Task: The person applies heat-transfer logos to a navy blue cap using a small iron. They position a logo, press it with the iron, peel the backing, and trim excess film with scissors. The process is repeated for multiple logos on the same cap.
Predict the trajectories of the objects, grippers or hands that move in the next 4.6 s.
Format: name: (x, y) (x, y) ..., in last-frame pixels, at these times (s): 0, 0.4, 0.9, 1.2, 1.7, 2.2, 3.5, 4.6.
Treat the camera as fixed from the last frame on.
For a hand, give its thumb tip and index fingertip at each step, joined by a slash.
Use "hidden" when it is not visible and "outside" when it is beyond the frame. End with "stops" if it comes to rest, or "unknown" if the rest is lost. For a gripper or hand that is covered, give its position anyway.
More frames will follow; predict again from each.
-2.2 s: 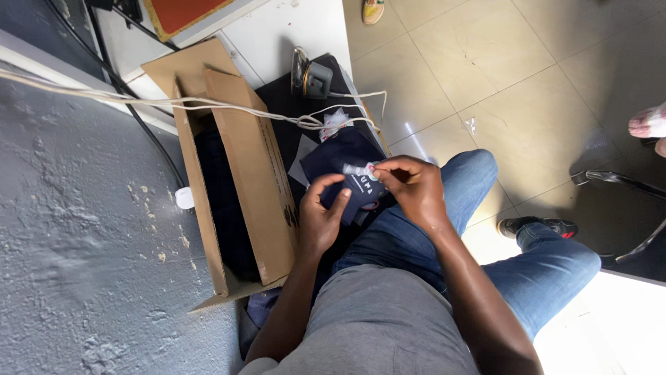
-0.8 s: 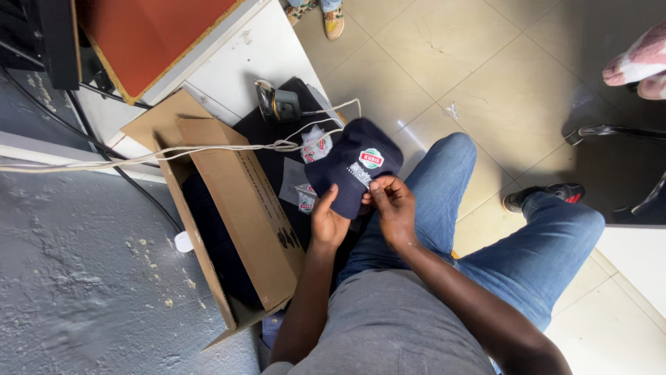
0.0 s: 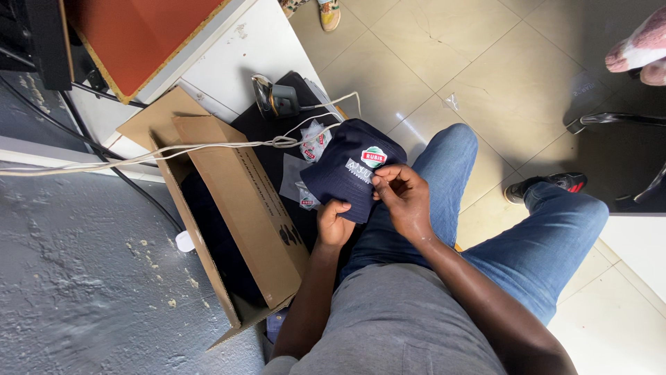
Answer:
navy blue cap: (352, 167) (351, 167) (348, 166) (347, 167) (348, 170) (347, 174) (339, 177) (249, 174)
white lettering transfer strip: (360, 171) (362, 169) (362, 171) (361, 171) (363, 175) (360, 174) (350, 184) (260, 179)
left hand: (348, 202)/(344, 177) (349, 206)/(345, 184) (354, 211)/(348, 190) (353, 214)/(346, 193) (341, 194)/(345, 176) (341, 198)/(342, 179) (336, 199)/(337, 188) (269, 179)/(249, 179)
right hand: (373, 179)/(377, 173) (376, 178)/(379, 172) (373, 180)/(371, 172) (373, 180)/(370, 171) (370, 183)/(367, 172) (364, 186)/(364, 172) (355, 195)/(349, 184) (353, 209)/(349, 195)

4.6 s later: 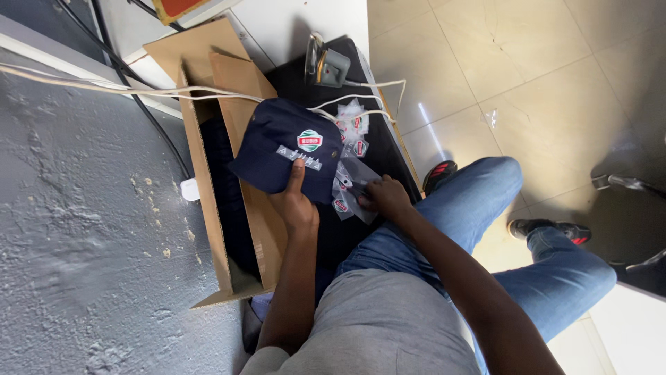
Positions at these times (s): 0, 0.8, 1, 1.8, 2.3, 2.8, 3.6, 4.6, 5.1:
navy blue cap: (288, 149) (273, 149) (288, 147) (363, 155) (389, 170) (394, 182) (397, 194) (401, 190) (406, 193)
white lettering transfer strip: (299, 158) (293, 161) (306, 159) (383, 172) (418, 187) (426, 201) (417, 212) (421, 213) (422, 215)
scissors with red and black handles: (359, 189) (310, 11) outside outside outside hidden hidden hidden hidden
left hand: (308, 161)/(286, 153) (295, 165)/(271, 159) (300, 164)/(289, 161) (388, 173)/(375, 171) (378, 193)/(381, 176) (379, 213)/(391, 196) (375, 221)/(390, 206) (380, 224)/(389, 214) (375, 225)/(385, 215)
right hand: (371, 206)/(371, 190) (339, 55)/(347, 42) outside (385, 190)/(389, 173) (420, 200)/(429, 190) (422, 216)/(424, 193) (415, 222)/(421, 199) (424, 218)/(418, 201) (422, 221)/(420, 203)

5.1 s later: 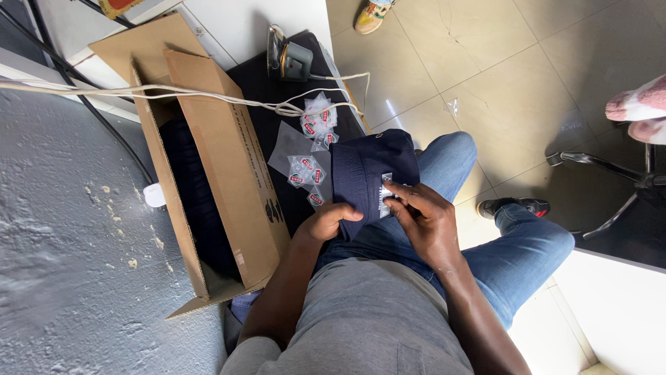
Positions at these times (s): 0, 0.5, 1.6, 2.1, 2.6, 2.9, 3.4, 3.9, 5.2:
navy blue cap: (373, 179) (371, 177) (364, 168) (362, 171) (357, 168) (355, 167) (355, 167) (355, 167) (359, 164)
white lettering transfer strip: (386, 195) (383, 195) (372, 196) (371, 193) (368, 190) (367, 189) (368, 189) (368, 190) (374, 193)
left hand: (346, 213)/(354, 202) (363, 198)/(364, 175) (382, 199)/(369, 177) (382, 191)/(368, 176) (378, 191)/(362, 176) (377, 191)/(360, 177) (377, 190)/(359, 177) (377, 185)/(358, 173) (382, 186)/(367, 176)
right hand: (387, 201)/(383, 183) (383, 199)/(377, 181) (374, 204)/(366, 191) (373, 201)/(366, 184) (372, 199)/(366, 190) (373, 198)/(366, 193) (372, 197)/(366, 191) (372, 197)/(366, 190) (380, 197)/(374, 192)

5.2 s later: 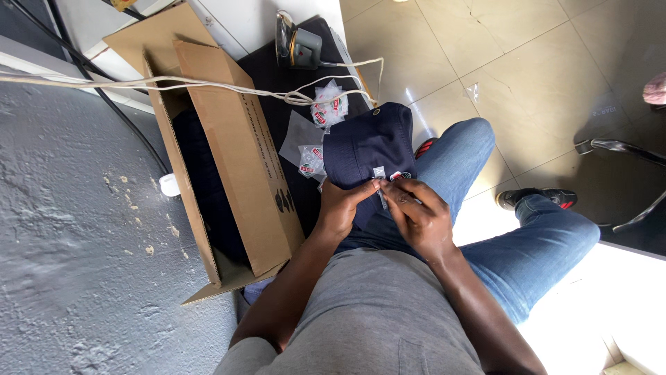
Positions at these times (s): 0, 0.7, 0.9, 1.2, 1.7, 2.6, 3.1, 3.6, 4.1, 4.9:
navy blue cap: (366, 156) (368, 166) (365, 174) (363, 181) (365, 182) (370, 188) (371, 191) (373, 193) (374, 197) (364, 200)
white lettering transfer strip: (381, 186) (385, 189) (384, 188) (383, 192) (382, 195) (383, 196) (383, 198) (383, 198) (381, 198) (371, 199)
left hand: (389, 179)/(374, 168) (344, 185)/(355, 171) (334, 183)/(355, 171) (335, 189)/(353, 173) (334, 190)/(351, 175) (343, 189)/(359, 173) (345, 189)/(359, 176) (349, 190)/(365, 180) (348, 192)/(363, 182) (333, 196)/(346, 184)
right hand: (386, 191)/(380, 186) (389, 190)/(386, 187) (387, 192)/(385, 186) (385, 195)/(383, 183) (378, 206)/(382, 181) (379, 210)/(380, 180) (380, 211)/(380, 181) (381, 209)/(381, 181) (380, 211)/(383, 176) (358, 97)/(367, 78)

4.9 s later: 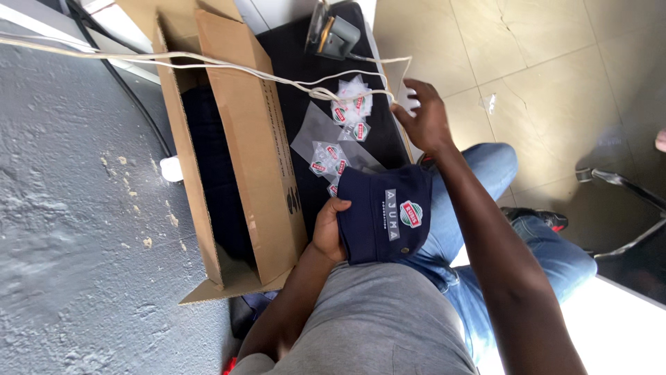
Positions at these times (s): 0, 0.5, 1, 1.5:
navy blue cap: (384, 215) (374, 207) (376, 206) (370, 208)
white lettering transfer strip: (391, 215) (382, 208) (383, 208) (381, 202)
small grey iron: (332, 34) (328, 32) outside (467, 114)
left hand: (352, 206)/(367, 194) (337, 202)/(354, 195) (337, 202)/(358, 193) (336, 200)/(353, 189)
right hand: (393, 102)/(405, 83) (342, 55)/(345, 31) (390, 3)/outside (497, 131)/(518, 81)

